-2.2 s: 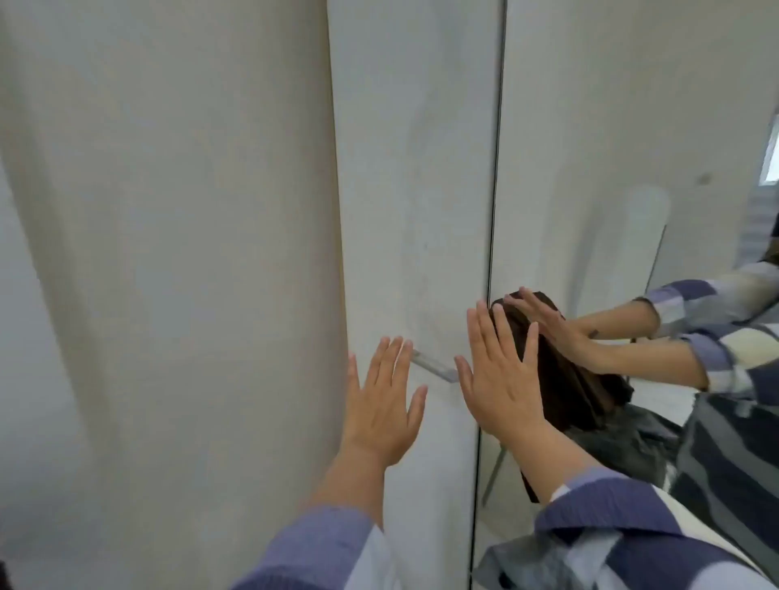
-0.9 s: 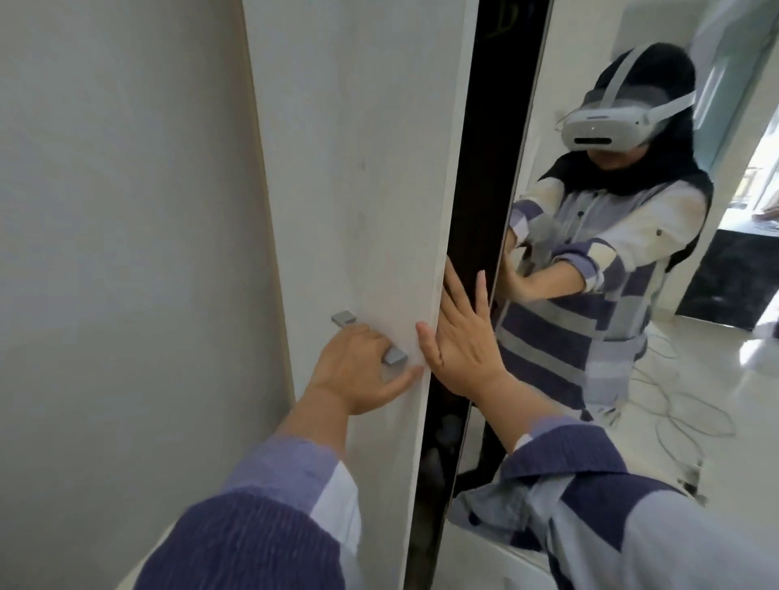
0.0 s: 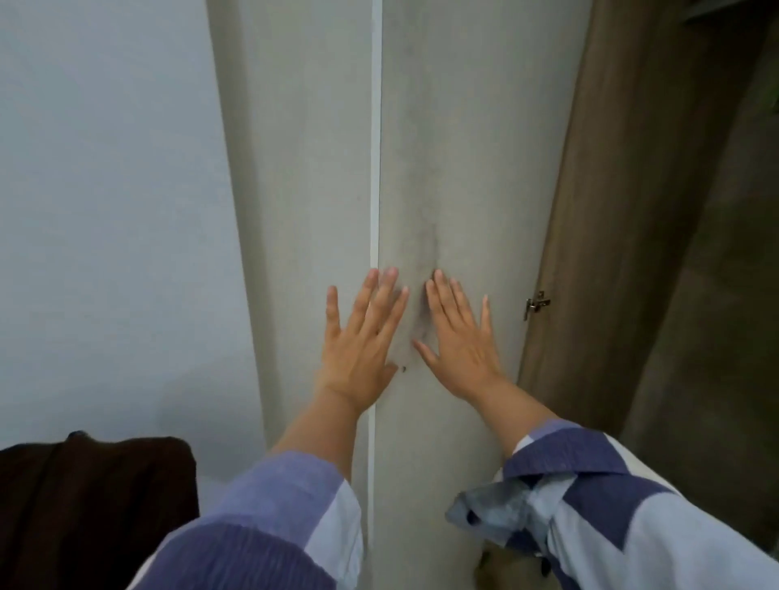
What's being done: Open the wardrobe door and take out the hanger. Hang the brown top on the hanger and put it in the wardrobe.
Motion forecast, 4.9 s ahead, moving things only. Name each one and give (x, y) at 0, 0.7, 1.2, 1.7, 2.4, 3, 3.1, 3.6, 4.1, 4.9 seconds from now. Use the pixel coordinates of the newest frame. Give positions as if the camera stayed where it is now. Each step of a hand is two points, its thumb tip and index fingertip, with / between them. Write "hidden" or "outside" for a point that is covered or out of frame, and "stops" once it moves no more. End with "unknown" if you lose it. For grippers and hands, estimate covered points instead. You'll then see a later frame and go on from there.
white wardrobe door: (460, 243) (431, 212) (430, 211) (551, 121) stops
green plastic hanger: hidden hidden hidden (764, 54) outside outside outside outside (741, 74) (671, 282)
blue plastic hanger: hidden hidden hidden outside outside outside outside outside (770, 49) outside
left hand: (398, 368)/(397, 284) (367, 294)/(352, 237) (371, 283)/(355, 234) (504, 197)/(510, 165) outside outside outside outside (750, 70)/(763, 85) (658, 307)/(664, 326)
right hand: (416, 338)/(435, 279) (384, 300)/(390, 247) (389, 297)/(386, 246) (555, 208)/(565, 160) outside outside outside outside outside (644, 267)/(643, 278)

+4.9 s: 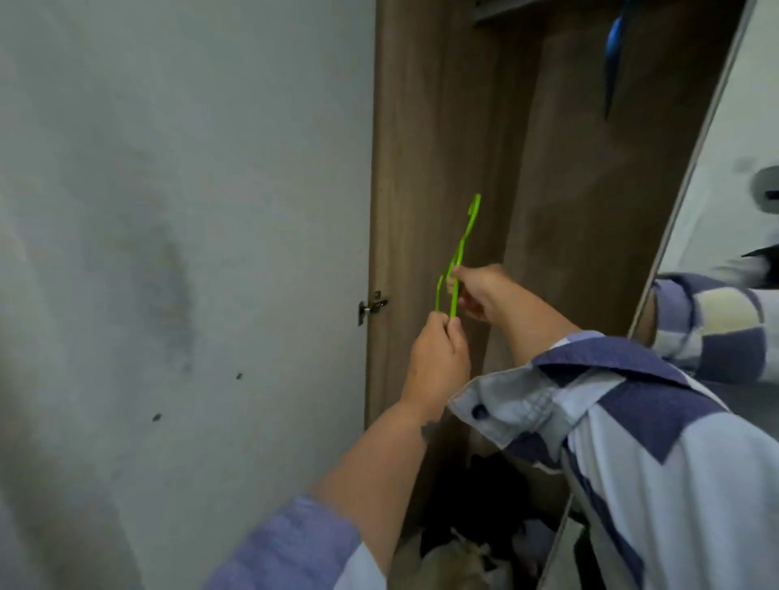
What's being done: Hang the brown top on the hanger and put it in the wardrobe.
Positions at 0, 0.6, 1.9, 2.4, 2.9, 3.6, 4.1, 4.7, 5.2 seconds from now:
green plastic hanger: (453, 292) (326, 547) hidden outside outside hidden hidden hidden hidden
left hand: (454, 315)/(458, 337) (253, 461)/(255, 407) unknown
right hand: (450, 269)/(447, 282) (396, 421)/(394, 438) outside outside outside unknown

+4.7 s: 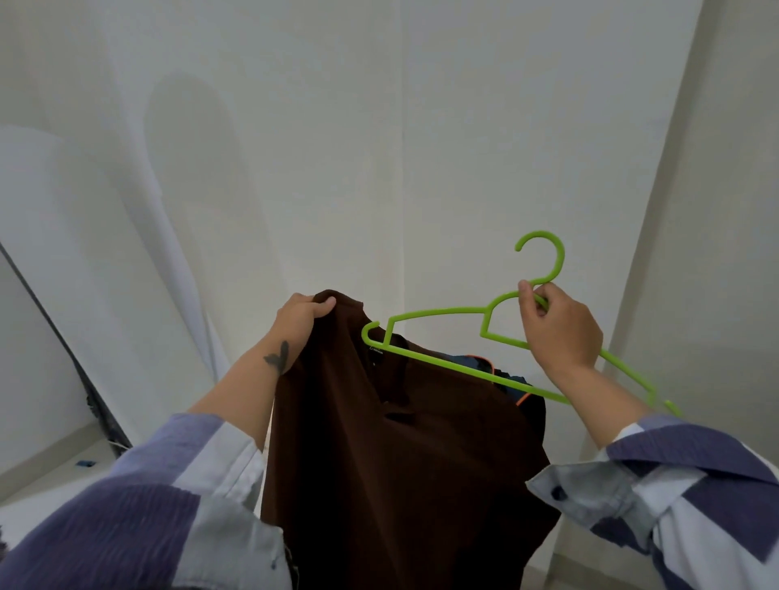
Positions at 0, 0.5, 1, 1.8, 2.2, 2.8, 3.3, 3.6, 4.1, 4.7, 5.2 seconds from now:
green plastic hanger: (511, 338) (502, 339) (502, 339) (479, 336) (462, 330) (456, 281) (430, 268) (457, 287) (641, 281) outside outside
brown top: (396, 468) (389, 469) (385, 475) (399, 464) (401, 455) (401, 430) (409, 441) (432, 451) (574, 493) outside outside
left hand: (337, 300)/(333, 314) (352, 299)/(344, 307) (362, 320)/(348, 330) (402, 292)/(410, 297) (419, 281)/(421, 294) (428, 240)/(408, 255) (393, 228)/(384, 257) (413, 255)/(407, 286) (582, 237)/(565, 262) outside outside
right hand: (529, 281)/(533, 311) (524, 282)/(527, 319) (522, 281)/(521, 316) (497, 275)/(499, 305) (472, 268)/(468, 286) (442, 350)/(468, 359) (511, 345)/(499, 337) (619, 340)/(608, 316) outside unknown

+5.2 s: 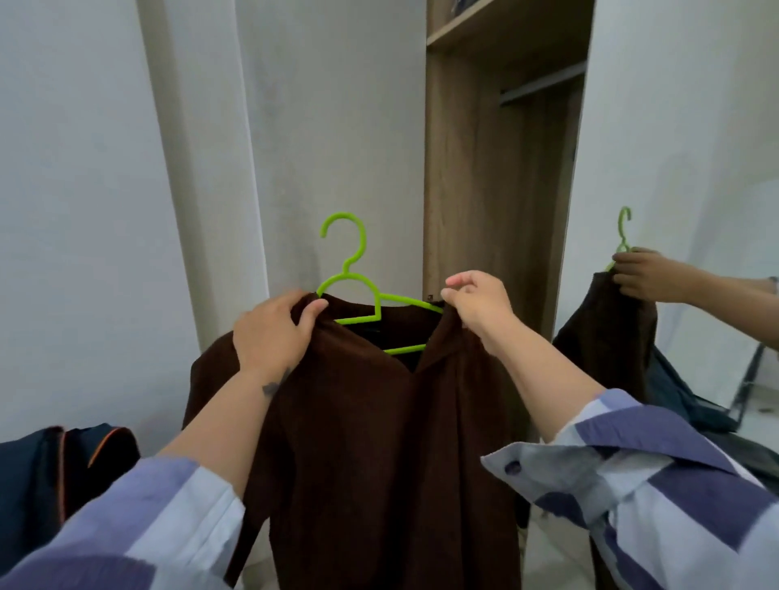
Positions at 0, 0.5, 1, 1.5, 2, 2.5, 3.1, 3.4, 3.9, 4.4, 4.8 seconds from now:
green plastic hanger: (349, 317) (379, 318) (383, 319) (390, 327) (439, 319) (453, 270) (446, 206) (458, 156) (486, 118) (491, 131) (490, 132)
blue plastic hanger: hidden (585, 127) (585, 127) (585, 127) (585, 127) (585, 127) (585, 127) (585, 127) (574, 127) (553, 130) (543, 120)
brown top: (377, 462) (386, 460) (397, 466) (406, 477) (459, 456) (469, 401) (451, 323) (466, 254) (498, 213) (508, 226) (503, 232)
left hand: (322, 296)/(310, 298) (351, 284)/(349, 293) (334, 290)/(337, 300) (381, 301)/(385, 308) (437, 299)/(441, 295) (477, 275)/(465, 319) (443, 240)/(440, 239) (460, 182)/(459, 182) (493, 137)/(495, 129) (500, 149)/(505, 144) (499, 150)/(501, 143)
right hand: (441, 292)/(443, 286) (406, 286)/(405, 285) (423, 286)/(423, 291) (433, 299)/(436, 305) (464, 301)/(464, 311) (461, 265)/(464, 266) (466, 196)/(457, 200) (501, 125)/(500, 124) (590, 123)/(607, 100) (567, 129)/(572, 128) (552, 113)/(562, 108)

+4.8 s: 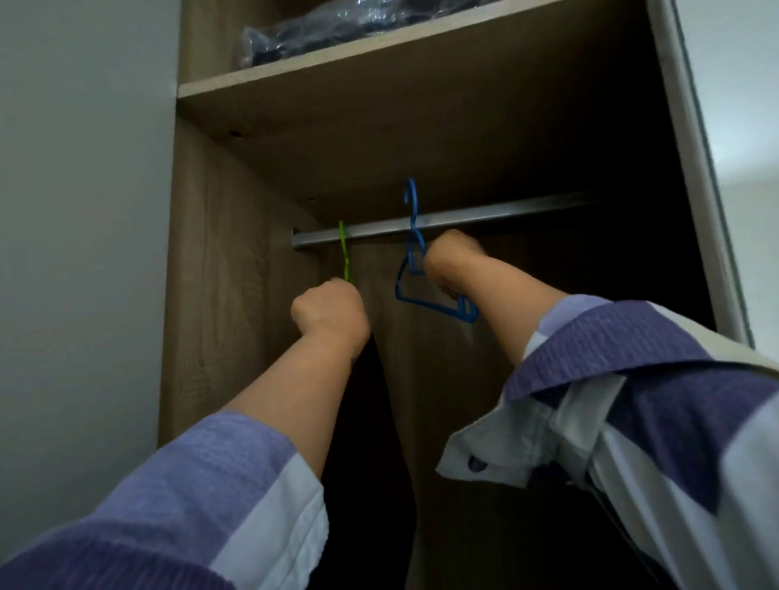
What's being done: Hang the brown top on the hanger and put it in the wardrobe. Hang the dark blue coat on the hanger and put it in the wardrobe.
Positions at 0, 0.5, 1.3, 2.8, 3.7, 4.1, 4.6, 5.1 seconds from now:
green plastic hanger: (348, 280) (364, 280) stops
blue plastic hanger: (424, 274) (474, 532) hidden hidden hidden hidden hidden hidden
left hand: (337, 314)/(333, 301) (416, 542)/(390, 485) unknown
right hand: (435, 265)/(435, 261) (501, 537)/(474, 499) unknown

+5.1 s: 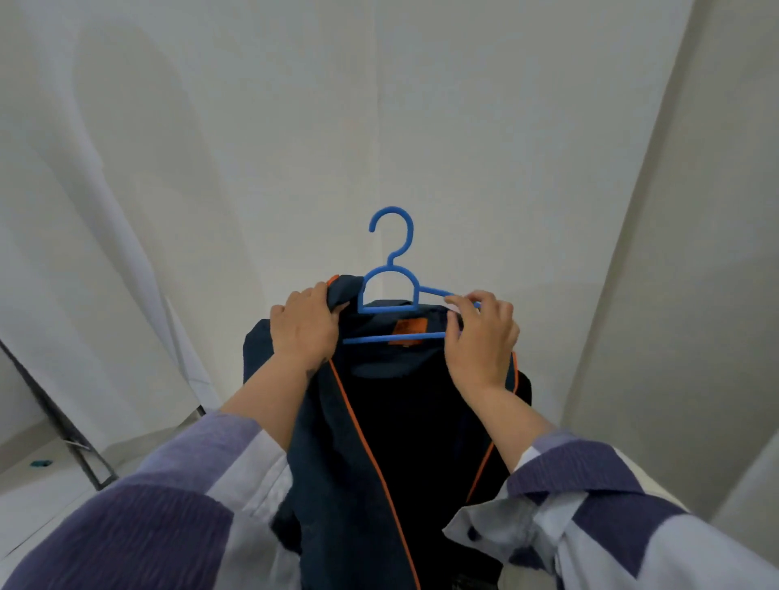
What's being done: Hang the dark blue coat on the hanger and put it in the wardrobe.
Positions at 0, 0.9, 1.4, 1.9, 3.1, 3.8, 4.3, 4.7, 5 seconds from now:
blue plastic hanger: (389, 307) (381, 292) (514, 311) outside hidden hidden hidden hidden hidden
dark blue coat with orange trim: (389, 444) (382, 432) (482, 509) outside hidden hidden hidden hidden hidden
left hand: (335, 296)/(326, 297) (328, 284)/(320, 292) (449, 279)/(447, 275) outside unknown
right hand: (452, 314)/(450, 300) (527, 337)/(517, 341) outside unknown

